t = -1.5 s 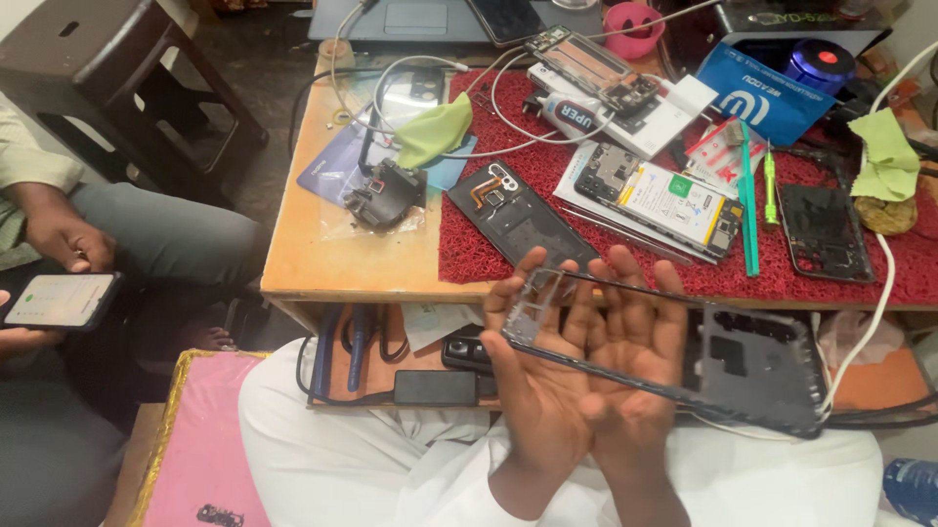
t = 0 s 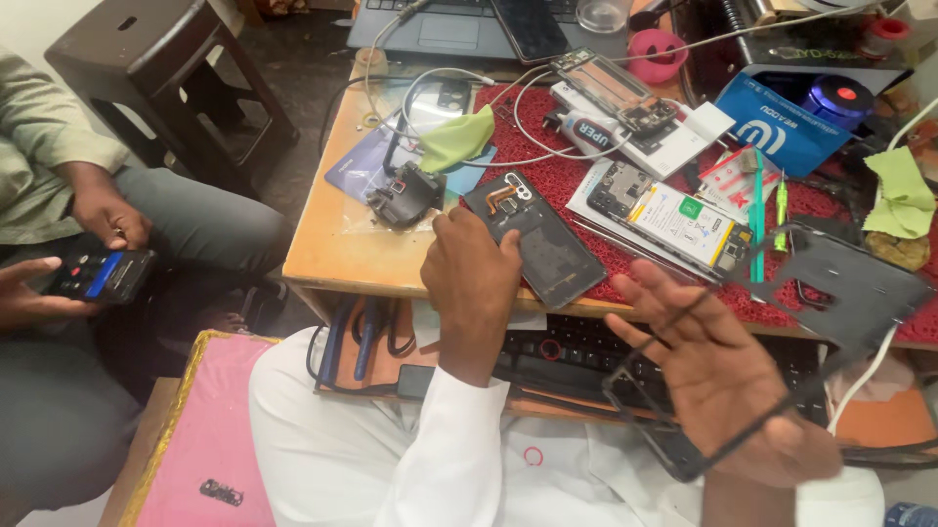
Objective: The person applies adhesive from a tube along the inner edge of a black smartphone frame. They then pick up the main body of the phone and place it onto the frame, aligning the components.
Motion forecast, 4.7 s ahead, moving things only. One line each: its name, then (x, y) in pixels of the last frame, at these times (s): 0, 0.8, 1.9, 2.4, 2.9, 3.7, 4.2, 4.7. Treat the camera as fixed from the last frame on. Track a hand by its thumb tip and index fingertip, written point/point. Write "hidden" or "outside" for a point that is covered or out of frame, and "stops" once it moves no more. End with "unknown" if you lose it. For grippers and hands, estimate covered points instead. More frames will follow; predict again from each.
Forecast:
black smartphone frame: (769, 351) (686, 336) (592, 278) (602, 285) (636, 231) (663, 250) (676, 248) (682, 254)
black phone back panel with orange flex cable: (535, 239) (516, 258) (519, 259) (523, 287) (525, 247) stops
smartphone with gold logo wallpaper: (529, 25) (529, 25) (529, 25) (529, 25) (529, 25) (534, 29) outside outside
left hand: (511, 232)/(468, 231) (529, 245)/(511, 210) (505, 258)/(493, 210) (499, 263)/(487, 222) (536, 161)/(487, 121) outside (564, 10)/outside (579, 8)/outside
right hand: (780, 427)/(677, 283) (677, 396)/(630, 297) (565, 350)/(638, 232) (583, 341)/(639, 231) (662, 272)/(646, 185) (731, 277)/(635, 222) (751, 278)/(653, 203) (753, 285)/(655, 204)

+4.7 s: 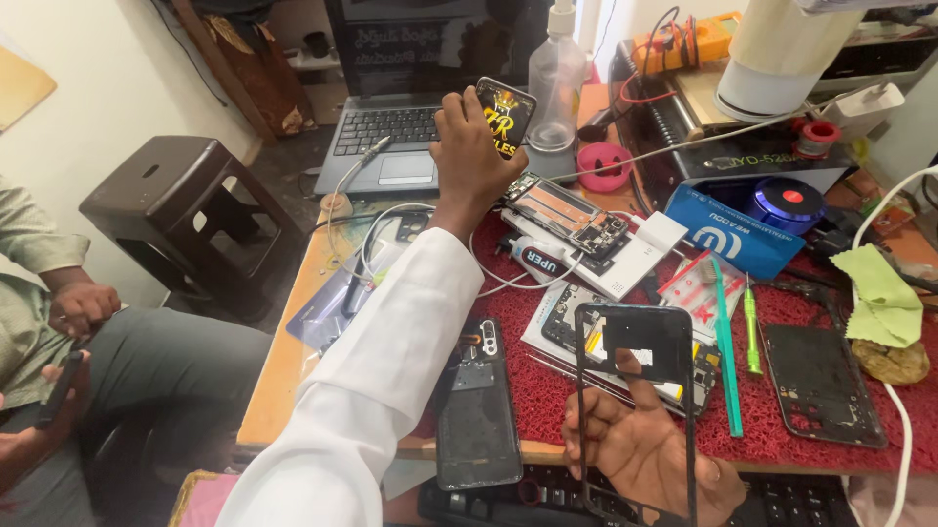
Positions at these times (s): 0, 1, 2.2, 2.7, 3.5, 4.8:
black smartphone frame: (636, 414) (643, 414) (644, 417) (647, 419) (662, 414) (604, 450)
black phone back panel with orange flex cable: (475, 403) (475, 403) (475, 403) (475, 403) (475, 403) (504, 431)
smartphone with gold logo wallpaper: (497, 120) (493, 121) (494, 123) (495, 123) (464, 167) (464, 167)
left hand: (520, 150)/(467, 89) (520, 148)/(459, 92) (520, 149)/(463, 97) (521, 151)/(462, 96) (447, 180)/(415, 201) (462, 427)/(436, 376)
right hand: (709, 466)/(608, 349) (715, 458)/(617, 348) (716, 462)/(621, 356) (718, 463)/(623, 355) (727, 464)/(621, 343) (627, 504)/(625, 378)

